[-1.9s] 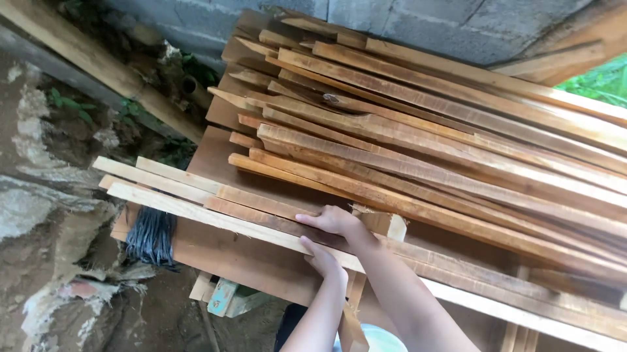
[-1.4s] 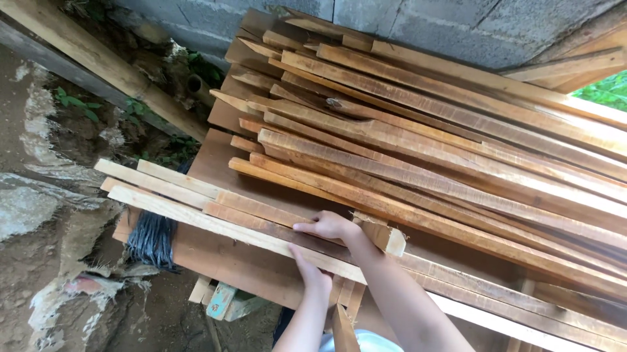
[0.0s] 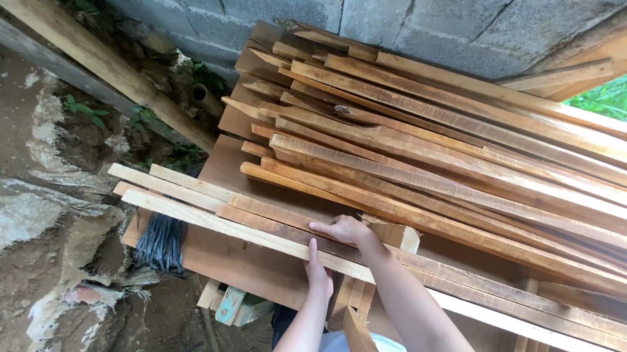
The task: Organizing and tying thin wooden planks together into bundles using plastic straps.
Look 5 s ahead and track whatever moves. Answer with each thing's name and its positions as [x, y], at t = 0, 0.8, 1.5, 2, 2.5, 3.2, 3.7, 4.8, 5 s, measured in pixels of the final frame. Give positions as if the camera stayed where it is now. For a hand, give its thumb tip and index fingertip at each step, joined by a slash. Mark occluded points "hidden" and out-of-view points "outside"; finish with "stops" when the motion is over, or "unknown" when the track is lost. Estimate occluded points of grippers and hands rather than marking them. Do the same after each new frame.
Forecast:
left hand: [311, 243]/[317, 243] [331, 267]/[330, 284] [322, 213]/[310, 222] [321, 213]/[310, 222] [320, 214]/[311, 223] [326, 226]/[320, 230] [344, 232]/[329, 228] [346, 233]/[335, 230] [348, 231]/[335, 229]
right hand: [312, 229]/[332, 232] [317, 218]/[334, 230] [327, 220]/[337, 225] [334, 222]/[340, 226] [328, 222]/[337, 226] [337, 262]/[348, 232] [375, 264]/[392, 250] [374, 283]/[384, 243] [375, 283]/[386, 243]

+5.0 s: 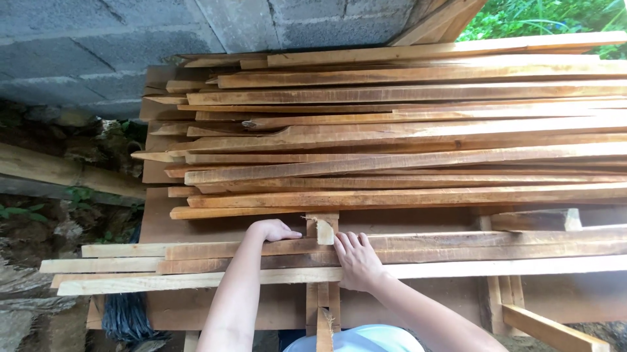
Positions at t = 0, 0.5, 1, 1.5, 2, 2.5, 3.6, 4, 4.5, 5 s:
bundle of thin wooden planks: [367, 256] [366, 256] [365, 256] [369, 257] [366, 256] [363, 260] [363, 260] [363, 259] [376, 265] [385, 260]
left hand: [301, 236]/[293, 236] [297, 235]/[288, 241] [273, 239]/[264, 238] [275, 239]/[265, 239] [283, 234]/[275, 239] [269, 284]/[282, 277] [257, 257]/[270, 273] [259, 253]/[273, 271] [371, 292]/[357, 264] [362, 286]/[370, 235]
right hand: [340, 276]/[338, 234] [341, 280]/[338, 234] [343, 279]/[337, 235] [344, 282]/[339, 234] [347, 285]/[338, 235] [338, 283]/[337, 231] [329, 249]/[347, 244] [341, 264]/[343, 230] [404, 287]/[406, 235] [404, 285]/[405, 234]

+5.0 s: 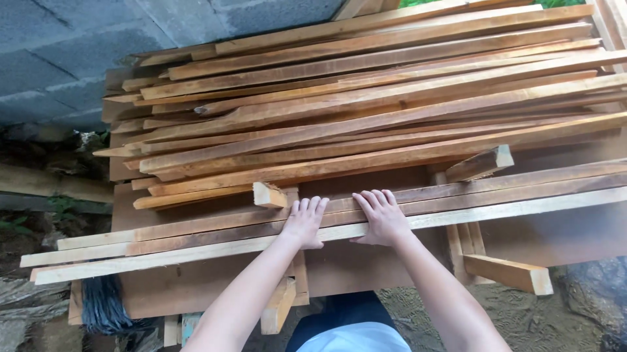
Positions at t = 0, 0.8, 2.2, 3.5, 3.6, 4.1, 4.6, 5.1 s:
bundle of thin wooden planks: [338, 220] [349, 208] [400, 198] [415, 187] [421, 188] [450, 187] [464, 188] [463, 185]
left hand: [319, 248]/[323, 198] [427, 190]/[394, 187] [528, 174]/[485, 182] [557, 170]/[523, 171] [564, 170]/[529, 170] [575, 165]/[549, 171] [559, 154]/[539, 170] [560, 166]/[539, 168]
right hand: [358, 242]/[354, 193] [436, 193]/[413, 194] [542, 188]/[498, 191] [597, 182]/[552, 185] [596, 182]/[551, 185] [583, 179]/[554, 180] [589, 168]/[560, 177] [586, 171]/[560, 176]

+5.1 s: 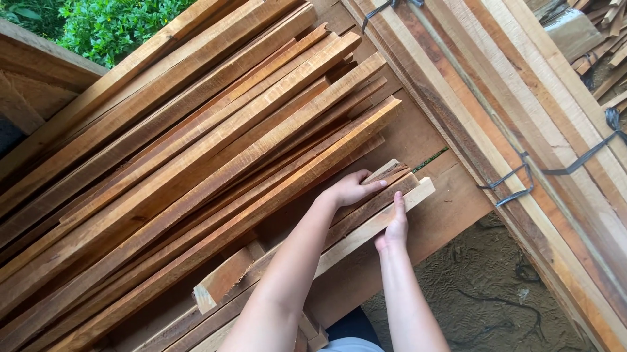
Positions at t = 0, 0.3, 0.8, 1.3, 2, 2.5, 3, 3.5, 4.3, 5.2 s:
bundle of thin wooden planks: [284, 269] [285, 267] [285, 267] [284, 265] [285, 263] [269, 272] [245, 290] [205, 335] outside outside
left hand: [383, 186]/[373, 184] [384, 186]/[375, 183] [387, 184]/[375, 181] [391, 199]/[375, 180] [392, 195]/[375, 178] [372, 243]/[358, 193] [361, 249]/[353, 200] [352, 271]/[350, 244] outside outside
right hand: [402, 193]/[393, 192] [441, 185]/[435, 180] [427, 176]/[419, 177] [425, 179]/[426, 171] [415, 162]/[407, 176] [407, 162]/[407, 170] [409, 147]/[410, 152] [406, 163]/[410, 162] outside/[168, 341] outside

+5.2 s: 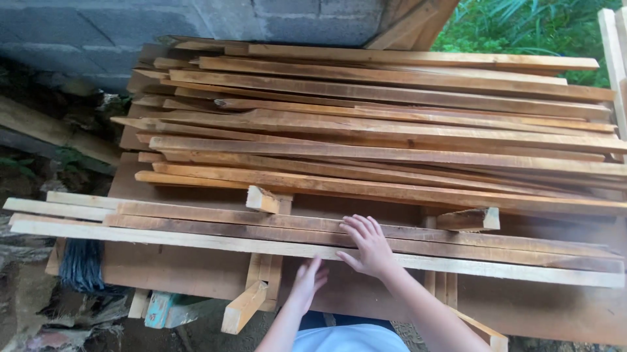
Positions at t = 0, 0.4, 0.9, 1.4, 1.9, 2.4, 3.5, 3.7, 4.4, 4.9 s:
bundle of thin wooden planks: [313, 238] [281, 242] [276, 241] [289, 245] [299, 246] [315, 231] stops
black plastic strap: hidden hidden hidden hidden hidden hidden [105, 255] [106, 253] [60, 263] [216, 206]
left hand: [317, 257]/[320, 259] [208, 295]/[223, 295] [194, 231]/[214, 233] [197, 232]/[215, 238] [199, 231]/[216, 240] [139, 257]/[144, 255] [91, 256]/[91, 257] [95, 258]/[95, 258] [105, 255]/[105, 255] [97, 259]/[99, 259]
right hand: [335, 252]/[340, 223] [226, 260]/[225, 243] [202, 223]/[239, 225] [189, 221]/[211, 219] [185, 225]/[205, 209] [139, 225]/[141, 217] [109, 249]/[119, 250] [108, 250]/[121, 252] [63, 268]/[65, 272] [199, 190]/[206, 183]

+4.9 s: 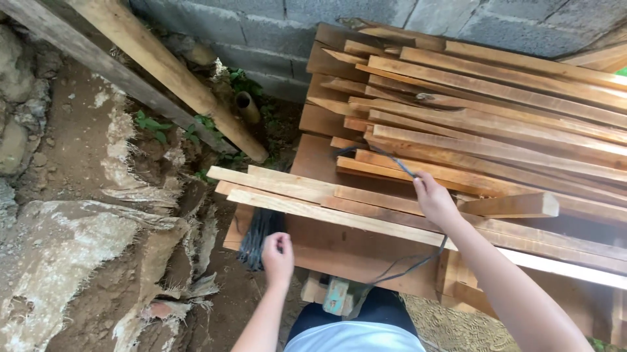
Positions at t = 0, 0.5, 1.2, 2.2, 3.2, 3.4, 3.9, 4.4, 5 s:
black plastic strap: [431, 200] [403, 187] [432, 246] [437, 218] [418, 206] [423, 208] [417, 207] [424, 214] [419, 214]
left hand: [286, 238]/[287, 237] [347, 235]/[371, 234] [362, 236]/[376, 235] [429, 208]/[434, 214] [435, 171]/[428, 193] [456, 186]/[438, 192] [417, 207]/[408, 208] [427, 207]/[420, 209] [416, 208]/[412, 214]
right hand: [414, 183]/[413, 176] [392, 187]/[394, 191] [388, 199]/[398, 205] [467, 180]/[459, 180] [414, 207]/[411, 204] [419, 199]/[416, 206] [424, 195]/[431, 197] [436, 212]/[435, 214] [428, 201]/[425, 201]

